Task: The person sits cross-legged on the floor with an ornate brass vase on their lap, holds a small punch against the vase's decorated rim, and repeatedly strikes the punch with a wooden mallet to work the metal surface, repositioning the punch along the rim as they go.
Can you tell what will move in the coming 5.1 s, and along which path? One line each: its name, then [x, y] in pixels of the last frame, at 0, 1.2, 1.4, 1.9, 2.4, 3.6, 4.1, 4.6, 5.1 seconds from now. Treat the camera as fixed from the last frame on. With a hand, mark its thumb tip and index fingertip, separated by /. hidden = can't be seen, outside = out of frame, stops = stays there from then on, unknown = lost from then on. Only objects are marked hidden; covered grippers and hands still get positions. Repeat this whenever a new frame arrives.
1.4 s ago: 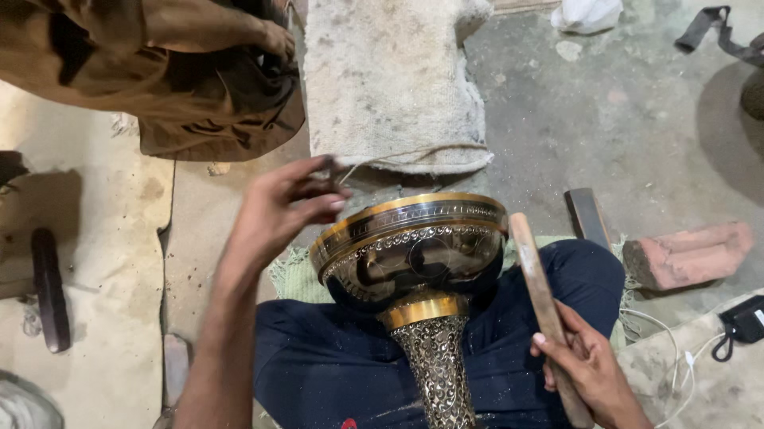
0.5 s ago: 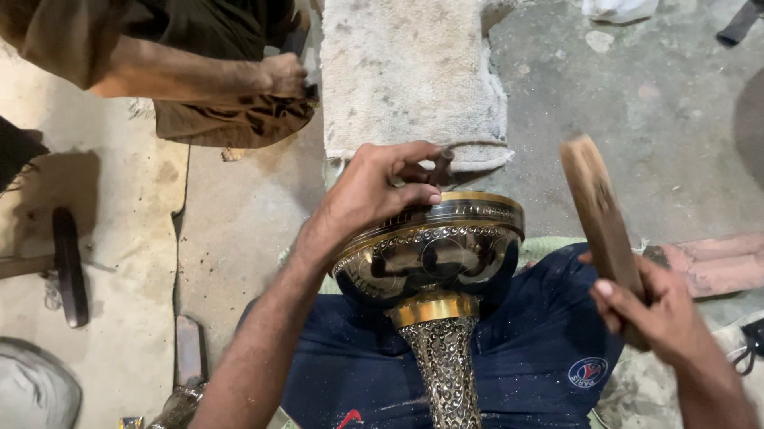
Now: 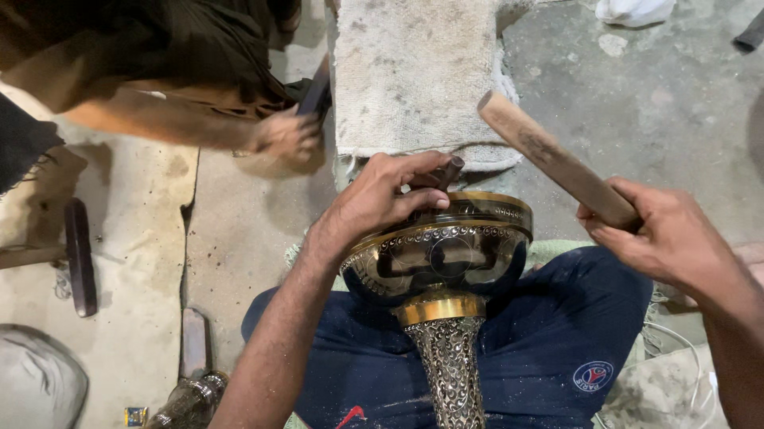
wooden mallet stick: [559, 163] [555, 127] [555, 133] [562, 141] [521, 173] [560, 149] [569, 172] stops
small metal punch: [449, 174] [453, 178] [452, 179] [454, 179] [449, 182] [351, 212] [360, 247] [368, 280] [359, 253]
left hand: [443, 202]/[451, 160] [446, 206]/[453, 165] [445, 204]/[456, 163] [444, 203]/[456, 164] [440, 204]/[453, 177] [360, 237]/[359, 204] [346, 300]/[334, 237] [370, 304]/[353, 224] [361, 272]/[358, 235]
right hand: [583, 228]/[587, 211] [557, 204]/[557, 190] [568, 207]/[560, 190] [567, 191]/[568, 178] [584, 205]/[577, 186] [578, 215]/[590, 163] [594, 233]/[601, 183] [590, 236]/[597, 195] [584, 230]/[592, 186]

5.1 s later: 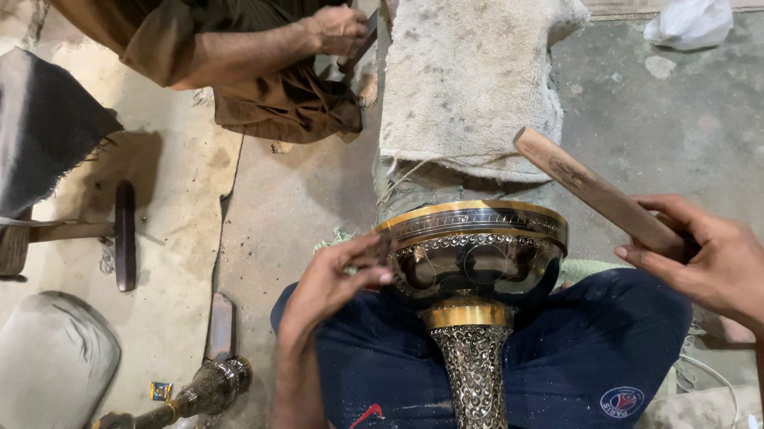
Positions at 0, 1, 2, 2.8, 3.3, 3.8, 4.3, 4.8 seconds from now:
wooden mallet stick: [603, 195] [566, 155] [540, 171] [568, 146] [612, 112] [620, 192] [644, 204] [641, 202]
small metal punch: [387, 255] [468, 183] [469, 185] [469, 186] [471, 177] [383, 258] [395, 283] [393, 282]
left hand: [388, 275]/[387, 238] [466, 209]/[473, 169] [464, 210]/[468, 175] [459, 202]/[469, 173] [466, 202]/[477, 166] [389, 282]/[395, 232] [393, 298]/[392, 233] [395, 304]/[382, 237]
right hand: [620, 252]/[631, 208] [597, 226]/[593, 152] [591, 224]/[587, 173] [590, 215]/[601, 149] [590, 206]/[600, 155] [636, 259]/[643, 203] [645, 272]/[655, 218] [647, 272]/[655, 214]

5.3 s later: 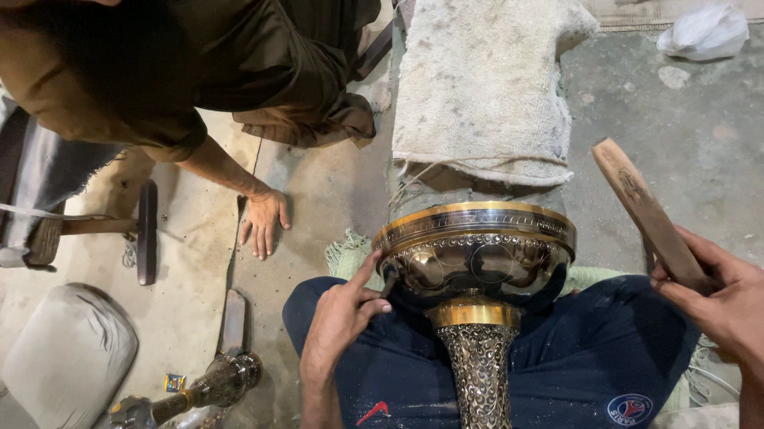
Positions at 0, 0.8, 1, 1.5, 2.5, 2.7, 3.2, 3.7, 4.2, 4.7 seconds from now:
wooden mallet stick: [652, 216] [698, 234] [680, 217] [634, 158] [570, 154] [565, 177] [594, 150] [563, 187] [623, 174] [551, 144]
small metal punch: [388, 284] [377, 194] [421, 179] [473, 186] [477, 195] [477, 194] [477, 195] [477, 195] [480, 188] [462, 191]
left hand: [389, 307]/[378, 249] [388, 203]/[382, 178] [430, 198]/[434, 168] [472, 210]/[483, 175] [470, 219]/[479, 182] [470, 219]/[479, 183] [467, 216]/[479, 187] [469, 219]/[483, 183] [470, 207]/[484, 178] [460, 211]/[466, 178]
right hand: [657, 286]/[665, 232] [656, 295]/[669, 283] [654, 282]/[664, 262] [640, 227]/[644, 212] [596, 220]/[592, 209] [603, 228]/[598, 208] [600, 215]/[594, 199] [625, 212]/[616, 203] [613, 208]/[603, 192] [600, 207]/[597, 199]

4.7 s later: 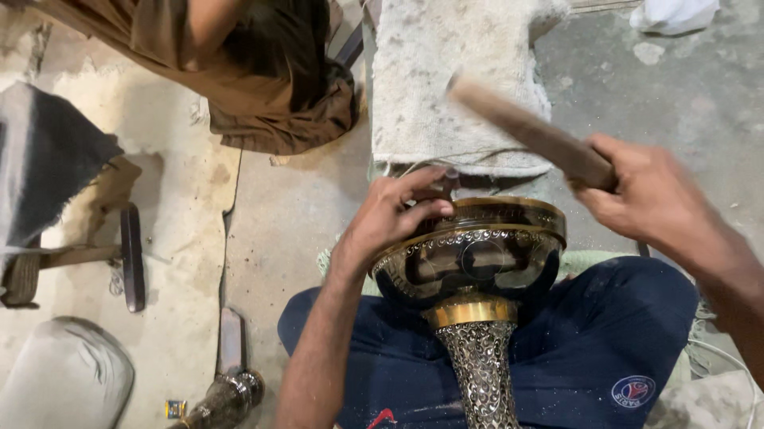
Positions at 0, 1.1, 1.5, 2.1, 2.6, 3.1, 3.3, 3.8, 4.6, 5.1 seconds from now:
wooden mallet stick: [532, 131] [506, 142] [513, 133] [508, 160] [503, 110] [486, 168] [487, 168] [490, 161] [501, 152] [483, 167]
small metal punch: [448, 186] [444, 189] [445, 190] [446, 184] [435, 187] [436, 191] [435, 192] [434, 192] stops
left hand: [447, 206]/[450, 172] [438, 205]/[446, 181] [443, 207]/[446, 184] [446, 205]/[450, 172] [435, 209]/[436, 177] [438, 211]/[437, 193] [438, 210]/[440, 193] [436, 212]/[438, 190] [428, 212]/[431, 180] [431, 211]/[428, 183]
right hand: [586, 190]/[582, 183] [564, 195]/[544, 178] [569, 198]/[551, 177] [583, 201]/[570, 189] [548, 196]/[539, 113] [555, 210]/[519, 163] [551, 203]/[525, 164] [549, 207]/[516, 153] [570, 207]/[545, 139] [557, 203]/[520, 159]

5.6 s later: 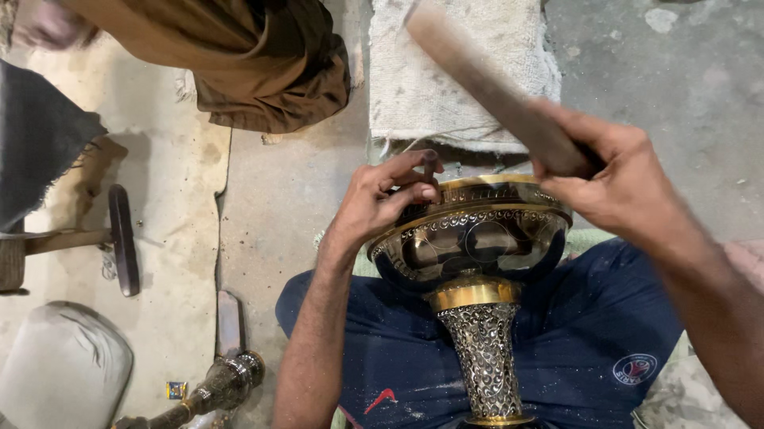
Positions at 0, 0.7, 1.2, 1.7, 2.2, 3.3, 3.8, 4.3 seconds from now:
wooden mallet stick: [501, 93] [506, 136] [500, 113] [480, 120] [478, 150] [486, 115] [502, 144] [480, 105]
left hand: [429, 191]/[430, 159] [430, 188]/[428, 151] [427, 190]/[428, 160] [426, 190]/[423, 151] [428, 191]/[431, 177] [424, 187]/[421, 154] [421, 192]/[419, 157] [419, 193]/[423, 168]
right hand: [543, 179]/[537, 100] [582, 160]/[550, 127] [558, 180]/[528, 102] [549, 175]/[520, 110] [556, 177]/[522, 145] [558, 161]/[528, 97] [558, 189]/[522, 124] [530, 176]/[509, 95]

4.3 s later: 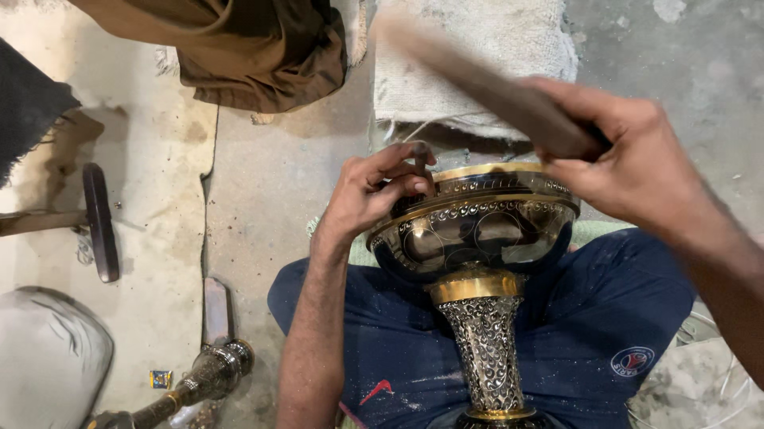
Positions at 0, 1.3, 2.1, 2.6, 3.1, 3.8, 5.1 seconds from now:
wooden mallet stick: [489, 88] [488, 128] [653, 179] [598, 132] [540, 136] [542, 146] [555, 138]
small metal punch: [420, 160] [418, 156] [485, 138] [480, 152] [477, 155] [477, 158] [490, 150]
left hand: [418, 180]/[423, 154] [422, 170]/[422, 156] [477, 168]/[491, 128] [469, 181]/[482, 138] [471, 184]/[473, 155] [472, 184]/[478, 157] [483, 179]/[496, 137]
right hand: [538, 165]/[522, 79] [574, 150]/[540, 109] [614, 256]/[620, 241] [610, 205]/[619, 193] [600, 176]/[594, 168] [614, 182]/[605, 168] [591, 189]/[596, 175]

